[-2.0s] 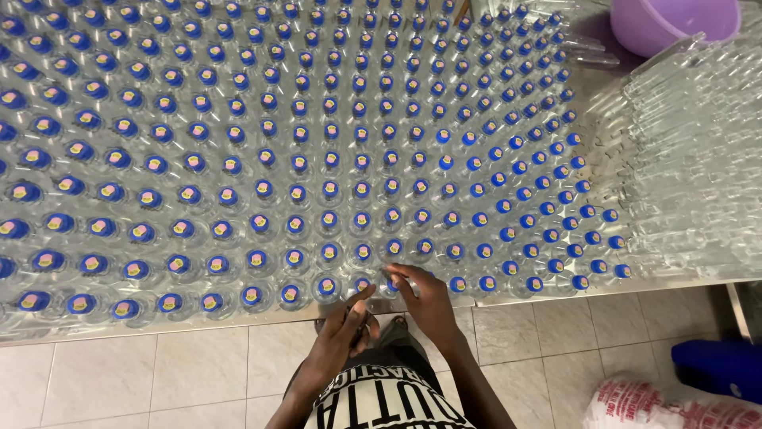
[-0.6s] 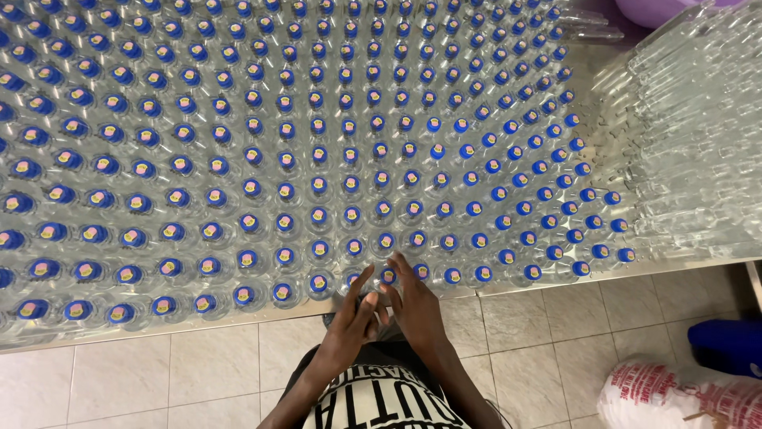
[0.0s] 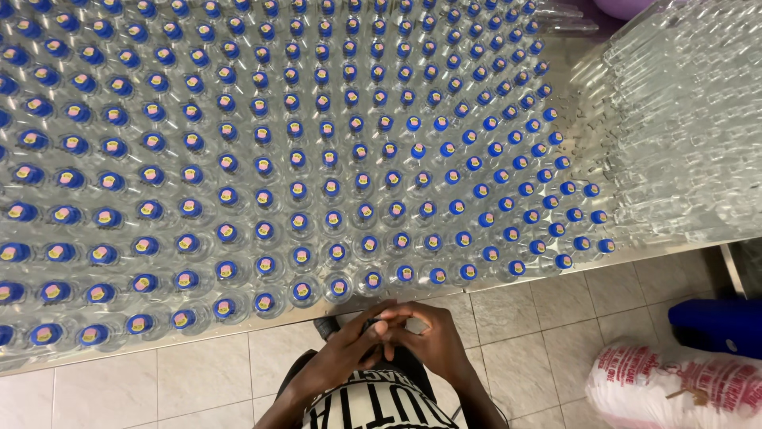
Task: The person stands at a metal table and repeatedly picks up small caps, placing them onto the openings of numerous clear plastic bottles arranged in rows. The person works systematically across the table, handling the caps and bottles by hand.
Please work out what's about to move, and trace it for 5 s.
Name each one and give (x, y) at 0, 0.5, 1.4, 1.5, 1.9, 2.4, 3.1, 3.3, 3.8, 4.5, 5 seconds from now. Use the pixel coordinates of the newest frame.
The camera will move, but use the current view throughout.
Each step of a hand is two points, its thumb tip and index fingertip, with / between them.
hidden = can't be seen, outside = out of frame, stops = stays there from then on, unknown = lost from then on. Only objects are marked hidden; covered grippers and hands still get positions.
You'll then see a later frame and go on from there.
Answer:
bunch of clear plastic cap seals: (376, 346) (360, 334) (373, 338) (377, 340) (366, 344) (364, 340) (356, 337) (341, 337) (337, 333) (335, 329) (351, 332)
clear plastic cap seal: hidden hidden hidden hidden hidden hidden (420, 286) (415, 274) (404, 274) stops
left hand: (382, 325)/(395, 301) (363, 308)/(379, 291) (374, 314)/(381, 286) (379, 319)/(386, 288) (366, 322)/(387, 309) (360, 315)/(381, 309) (352, 311)/(376, 303) (336, 310)/(360, 301) (332, 306)/(357, 298) (329, 304)/(353, 295) (347, 306)/(369, 300)
right hand: (381, 331)/(383, 318) (411, 269)/(403, 252) (402, 302)/(406, 280) (399, 318)/(400, 294) (427, 308)/(422, 301) (402, 309)/(400, 305) (423, 289)/(426, 276) (419, 275)/(420, 266) (404, 268)/(405, 264) (392, 293)/(396, 256) (395, 289)/(400, 260)

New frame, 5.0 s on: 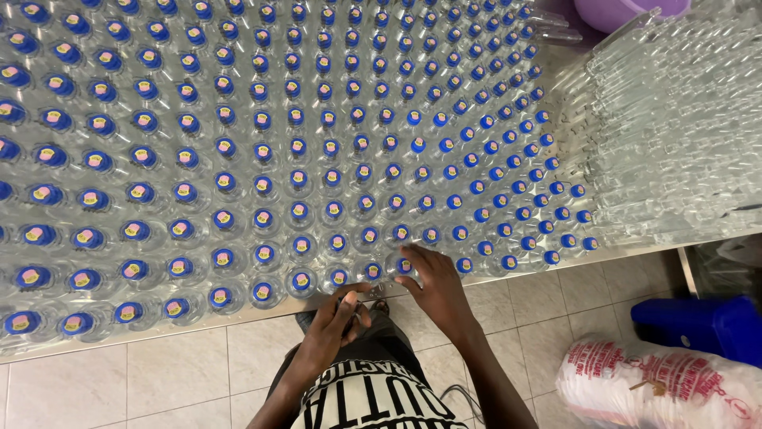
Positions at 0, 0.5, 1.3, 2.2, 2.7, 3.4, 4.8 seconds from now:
bunch of clear plastic cap seals: (354, 321) (405, 336) (436, 313) (468, 333) (482, 316) (481, 306) (480, 308)
clear plastic cap seal: hidden hidden hidden hidden (489, 285) (488, 291) (479, 267)
left hand: (351, 294)/(371, 289) (417, 317)/(429, 300) (437, 292)/(429, 261) (467, 310)/(464, 288) (480, 296)/(476, 276) (472, 286)/(481, 277) (479, 288)/(459, 263)
right hand: (396, 279)/(400, 251) (412, 326)/(413, 312) (444, 277)/(441, 264) (467, 324)/(471, 318) (492, 291)/(495, 279) (500, 296)/(491, 286) (482, 265)/(473, 257)

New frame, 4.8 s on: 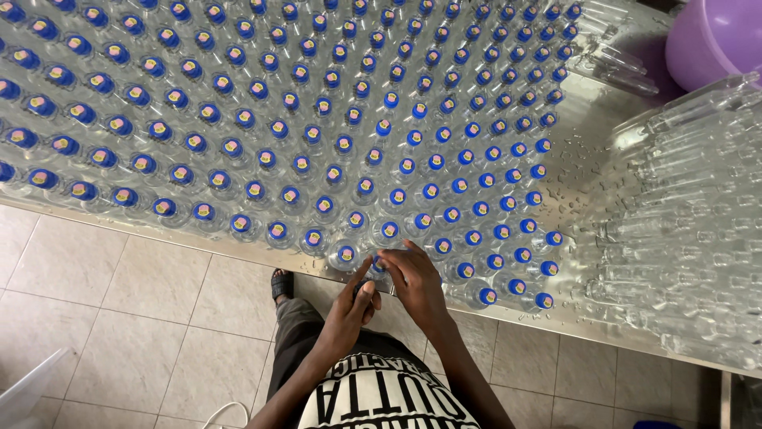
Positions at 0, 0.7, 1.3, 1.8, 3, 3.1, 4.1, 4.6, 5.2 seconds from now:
bunch of clear plastic cap seals: (367, 307) (365, 309) (371, 339) (355, 311) (334, 247) (334, 246) (333, 244) (388, 265) (361, 252)
clear plastic cap seal: hidden hidden hidden (390, 275) (384, 225) (386, 226) hidden hidden hidden
left hand: (370, 285)/(371, 256) (369, 283)/(370, 257) (376, 315)/(399, 298) (362, 285)/(380, 263) (337, 215)/(352, 204) (337, 215)/(352, 204) (335, 214)/(351, 195) (398, 240)/(418, 238) (360, 224)/(369, 206)
right hand: (384, 263)/(379, 252) (376, 273)/(377, 248) (376, 325)/(373, 314) (390, 267)/(388, 257) (383, 235)/(377, 221) (384, 235)/(380, 220) (356, 224)/(356, 203) (396, 250)/(399, 236) (401, 176)/(392, 169)

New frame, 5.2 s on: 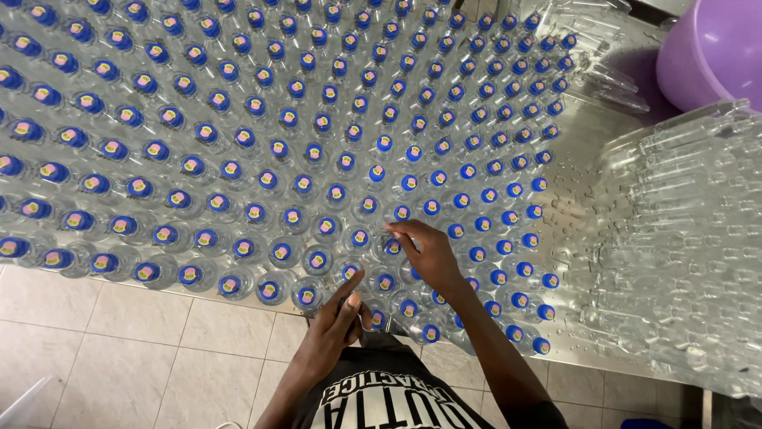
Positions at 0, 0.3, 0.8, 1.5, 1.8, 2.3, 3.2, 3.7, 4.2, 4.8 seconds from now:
bunch of clear plastic cap seals: (356, 324) (361, 320) (357, 319) (376, 320) (376, 315) (349, 310) (356, 312) (378, 309) (426, 315) (359, 299)
left hand: (354, 298)/(363, 269) (359, 298)/(369, 273) (357, 296)/(369, 270) (377, 286)/(397, 264) (382, 289)/(401, 299) (351, 278)/(370, 260) (358, 282)/(377, 266) (377, 281)/(392, 264) (429, 285)/(444, 263) (355, 270)/(374, 250)
right hand: (396, 235)/(386, 226) (396, 255)/(391, 246) (393, 258)/(389, 237) (379, 305)/(385, 300) (383, 302)/(378, 287) (398, 204)/(400, 188) (404, 227)/(398, 213) (401, 226)/(398, 204) (428, 298)/(426, 293) (382, 166)/(374, 151)

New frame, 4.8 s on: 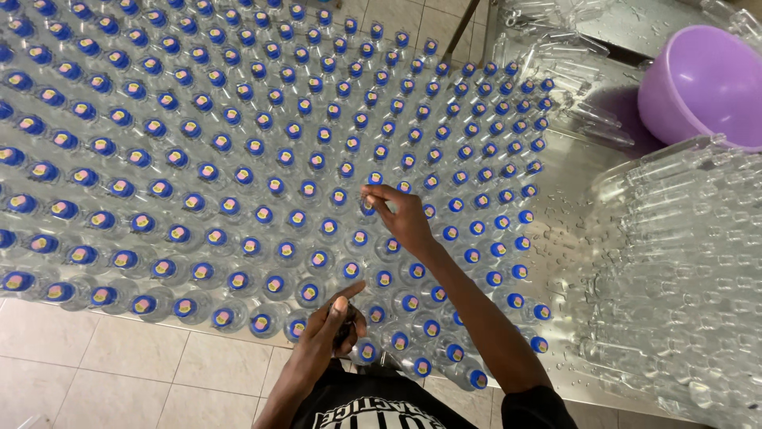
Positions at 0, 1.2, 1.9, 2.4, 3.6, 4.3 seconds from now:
bunch of clear plastic cap seals: (345, 329) (314, 310) (336, 308) (320, 307) (308, 306) (343, 300)
clear plastic cap seal: hidden hidden hidden (347, 248) (376, 179) hidden
left hand: (341, 300)/(362, 281) (313, 280)/(342, 266) (339, 279)/(368, 277) (319, 277)/(338, 257) (303, 277)/(324, 260) (345, 270)/(371, 254)
right hand: (369, 200)/(362, 187) (364, 217)/(361, 197) (346, 286)/(342, 273) (345, 254)/(346, 245) (374, 187)/(370, 168) (343, 285)/(349, 283)

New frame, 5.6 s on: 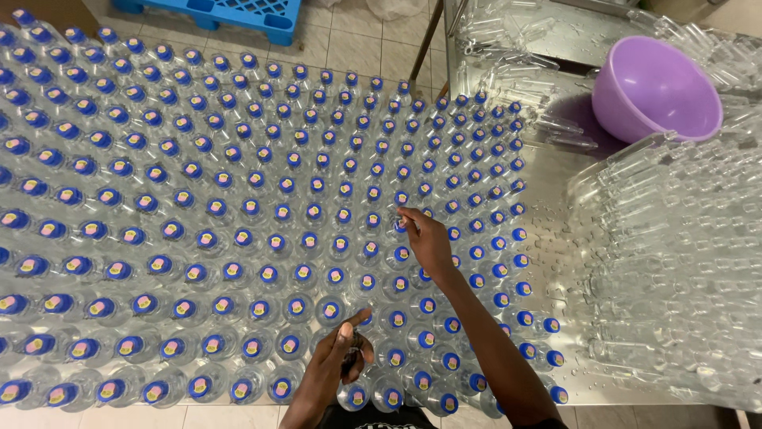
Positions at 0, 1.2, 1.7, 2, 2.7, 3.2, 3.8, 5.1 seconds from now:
bunch of clear plastic cap seals: (352, 355) (352, 345) (382, 363) (381, 359) (356, 359) (362, 358) (383, 371) (357, 361)
clear plastic cap seal: hidden hidden hidden (392, 326) (430, 242) (428, 243) hidden hidden
left hand: (347, 326)/(366, 308) (350, 320)/(372, 304) (387, 334)/(412, 327) (387, 330)/(412, 326) (358, 327)/(379, 317) (362, 327)/(384, 319) (387, 336)/(411, 323) (357, 329)/(380, 319)
right hand: (404, 220)/(399, 207) (403, 236)/(404, 210) (390, 345)/(387, 328) (401, 330)/(396, 317) (433, 244)/(427, 232) (423, 254)/(427, 227) (386, 354)/(381, 334) (400, 260)/(401, 253)

